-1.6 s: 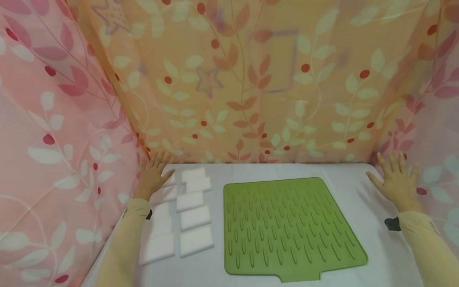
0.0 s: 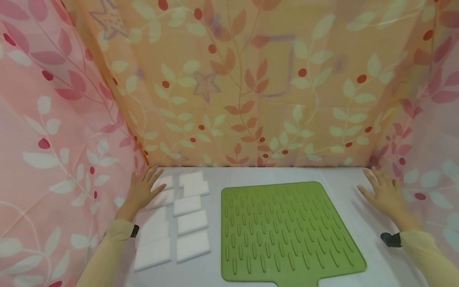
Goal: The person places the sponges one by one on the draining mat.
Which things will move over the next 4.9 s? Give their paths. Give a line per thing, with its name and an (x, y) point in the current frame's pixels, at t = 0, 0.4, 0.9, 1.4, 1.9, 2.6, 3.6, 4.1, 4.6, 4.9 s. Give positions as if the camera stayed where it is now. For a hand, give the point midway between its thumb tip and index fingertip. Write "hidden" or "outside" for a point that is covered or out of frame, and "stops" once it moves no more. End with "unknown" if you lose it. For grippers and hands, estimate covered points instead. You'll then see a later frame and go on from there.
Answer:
white rectangular sponge: (153, 254) (153, 254) (153, 254) (153, 254) (153, 254) (153, 254) (157, 251) (168, 239) (183, 225) (191, 219)
left hand: (161, 179) (157, 192) (156, 213) (156, 234) (159, 250) (157, 256) (157, 254) (169, 241) (184, 228) (194, 221)
right hand: (363, 178) (354, 185) (347, 197) (340, 205) (336, 211) stops

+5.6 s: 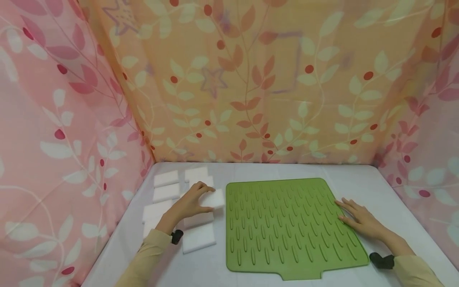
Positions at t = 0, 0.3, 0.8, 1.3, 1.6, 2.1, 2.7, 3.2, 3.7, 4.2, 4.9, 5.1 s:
white rectangular sponge: (212, 200) (217, 196) (224, 192) (234, 188) (238, 187) stops
left hand: (213, 203) (218, 199) (226, 194) (235, 189) (239, 188) (242, 188) (243, 188) (235, 183) (226, 187) (222, 196) (215, 212) (212, 215)

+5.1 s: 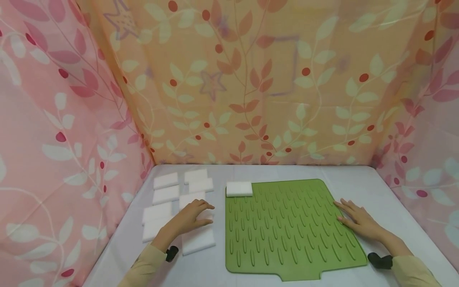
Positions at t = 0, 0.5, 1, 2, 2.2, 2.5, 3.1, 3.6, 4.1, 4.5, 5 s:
white rectangular sponge: (198, 240) (198, 240) (198, 240) (204, 236) (209, 233) (217, 227) (230, 219) (238, 211) (241, 207) stops
left hand: (212, 217) (206, 227) (201, 236) (204, 237) (208, 234) (215, 229) (227, 220) (236, 213) (241, 208) stops

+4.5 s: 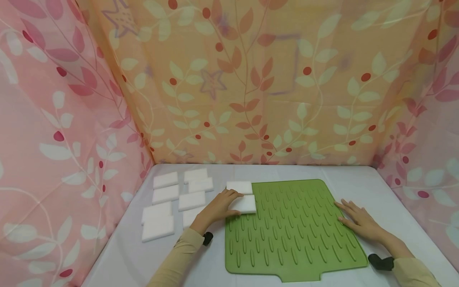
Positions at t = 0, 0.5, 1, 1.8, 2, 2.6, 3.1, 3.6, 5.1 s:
white rectangular sponge: (166, 179) (166, 179) (166, 179) (166, 179) (166, 179) (166, 179) (166, 179) (173, 176) (178, 176)
left hand: (242, 206) (241, 205) (233, 200) (202, 185) (194, 181) (176, 177) (171, 178) (171, 179) (178, 176)

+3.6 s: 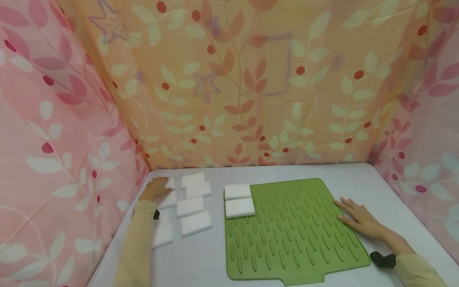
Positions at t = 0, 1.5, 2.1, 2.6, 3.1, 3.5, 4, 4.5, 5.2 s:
white rectangular sponge: (168, 183) (173, 182) (181, 187) (188, 191) (196, 194) (202, 198) (212, 202) (224, 209) (239, 224)
left hand: (167, 184) (174, 182) (182, 187) (186, 190) (195, 195) (202, 200) (212, 205) (225, 212) (240, 227)

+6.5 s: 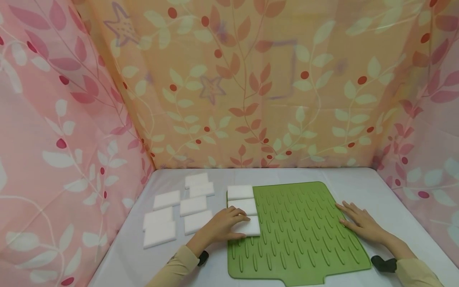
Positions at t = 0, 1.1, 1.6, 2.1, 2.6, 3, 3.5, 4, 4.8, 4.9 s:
left hand: (247, 230) (217, 203) (201, 190) (190, 184) (185, 182) (185, 183) (184, 182) (184, 180) (193, 186) (194, 186)

